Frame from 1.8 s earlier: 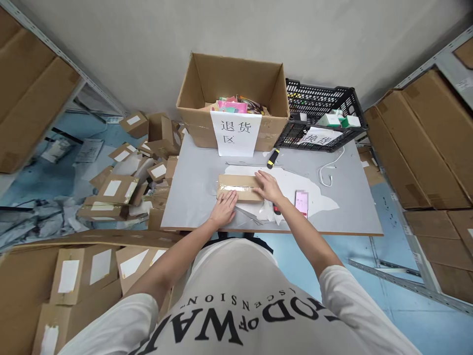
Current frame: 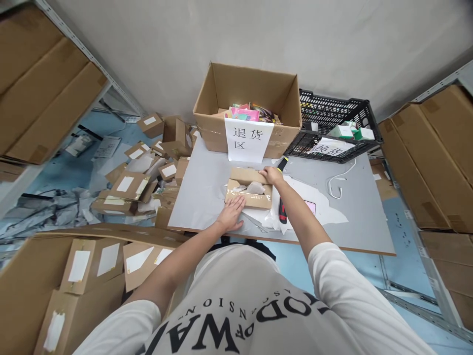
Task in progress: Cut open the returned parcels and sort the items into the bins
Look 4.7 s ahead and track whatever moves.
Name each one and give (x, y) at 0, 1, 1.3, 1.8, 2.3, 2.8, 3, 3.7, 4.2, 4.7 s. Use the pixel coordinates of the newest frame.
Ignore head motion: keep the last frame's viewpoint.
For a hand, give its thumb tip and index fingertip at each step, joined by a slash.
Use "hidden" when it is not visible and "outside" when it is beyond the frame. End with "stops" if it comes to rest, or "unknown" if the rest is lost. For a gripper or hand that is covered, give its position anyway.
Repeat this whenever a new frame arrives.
left hand: (242, 222)/(246, 201) (228, 207)/(233, 184) (228, 207)/(234, 186) (227, 208)/(234, 187) (228, 208)/(234, 186) (229, 208)/(233, 187) (229, 207)/(233, 186) (230, 207)/(233, 185) (230, 206)/(234, 185) (236, 200)/(232, 182)
right hand: (259, 172)/(263, 175) (237, 203)/(237, 191) (237, 203)/(236, 194) (239, 199)/(236, 198) (236, 201)/(238, 196) (227, 193)/(228, 192) (225, 196)/(225, 194) (251, 208)/(248, 207) (252, 221)/(245, 211) (264, 205)/(267, 196)

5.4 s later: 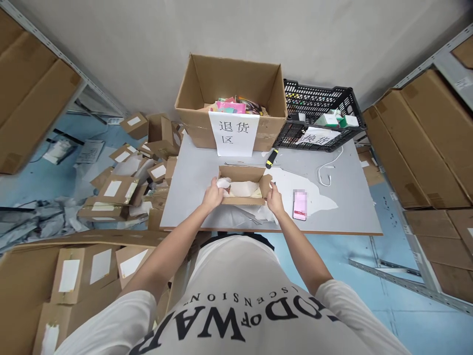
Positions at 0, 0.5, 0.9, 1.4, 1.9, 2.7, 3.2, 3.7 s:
small cardboard parcel: (242, 185) (240, 186) (238, 185) (237, 183) (236, 182) (238, 198) (233, 186) (233, 186)
white foam wrapping sheet: (238, 187) (231, 187) (225, 189) (226, 190) (227, 184) (243, 176) (252, 169) (244, 185)
illustrated paperback book: hidden hidden hidden (237, 193) (235, 184) (240, 174) (242, 173) (242, 180)
left hand: (221, 189)/(215, 177) (213, 190)/(212, 183) (223, 193)/(219, 175) (225, 200)/(230, 201) (227, 199)/(229, 202) (229, 193)/(221, 176) (227, 176)/(229, 175) (227, 182)/(228, 179)

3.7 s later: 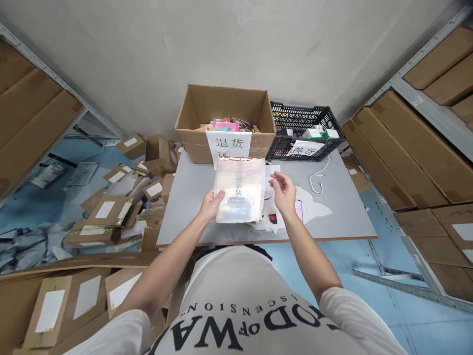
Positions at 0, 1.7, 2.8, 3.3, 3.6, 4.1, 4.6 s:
white foam wrapping sheet: (242, 190) (187, 192) (192, 192) stops
illustrated paperback book: (239, 189) (250, 185) (252, 188) (260, 193) (260, 192) (265, 185) (256, 186)
left hand: (226, 191)/(227, 190) (219, 181)/(215, 174) (249, 189)/(255, 192) (247, 193)/(246, 184) (247, 192)/(247, 183) (269, 204)/(262, 185) (246, 199)/(248, 187)
right hand: (274, 181)/(272, 174) (264, 186)/(260, 180) (266, 187)/(259, 186) (276, 188)/(272, 183) (278, 189)/(273, 182) (268, 189)/(266, 178) (267, 196)/(273, 180)

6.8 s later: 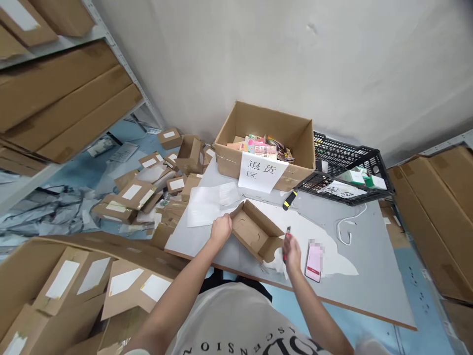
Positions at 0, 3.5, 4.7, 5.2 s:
taped cardboard parcel with white label: hidden outside (262, 231) (261, 230)
red and black utility knife: (286, 245) hidden (300, 251) (300, 251)
left hand: (228, 218)/(229, 219) outside (240, 216)/(248, 219) (242, 217)/(246, 218)
right hand: (294, 239)/(290, 231) (85, 319)/(82, 323) (286, 230)/(274, 231) (286, 233)/(274, 233)

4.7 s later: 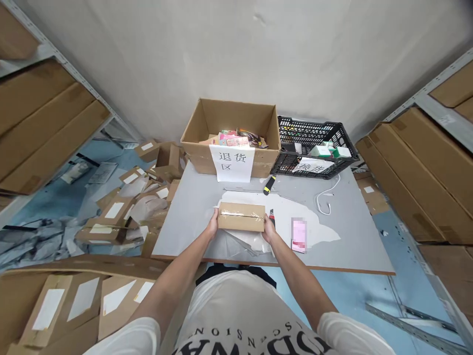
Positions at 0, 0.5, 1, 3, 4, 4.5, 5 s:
left hand: (217, 207)/(227, 209) (220, 208)/(226, 208) (221, 230)/(223, 215) (220, 236)/(219, 220) (219, 214)/(220, 217) (214, 217)/(216, 214) (219, 225)/(222, 219)
right hand: (264, 212)/(253, 215) (264, 214)/(254, 217) (255, 235)/(258, 220) (256, 243)/(261, 223) (258, 216)/(259, 221) (267, 219)/(263, 218) (257, 230)/(257, 219)

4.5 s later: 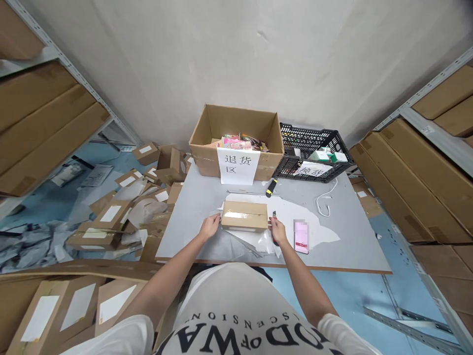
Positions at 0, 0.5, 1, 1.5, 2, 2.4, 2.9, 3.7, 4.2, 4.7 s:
left hand: (220, 218)/(222, 215) (225, 226)/(227, 219) (224, 216)/(226, 215) (226, 221)/(227, 217) (220, 236)/(221, 223) (224, 231)/(226, 223) (224, 212)/(224, 214) (223, 209)/(221, 209) (245, 232)/(243, 211) (244, 229)/(242, 210)
right hand: (272, 219)/(267, 219) (262, 230)/(261, 220) (265, 220)/(264, 225) (262, 222)/(261, 224) (263, 240)/(264, 226) (262, 234)/(260, 230) (263, 215)/(263, 224) (275, 232)/(279, 226) (274, 234)/(277, 226) (279, 230)/(280, 222)

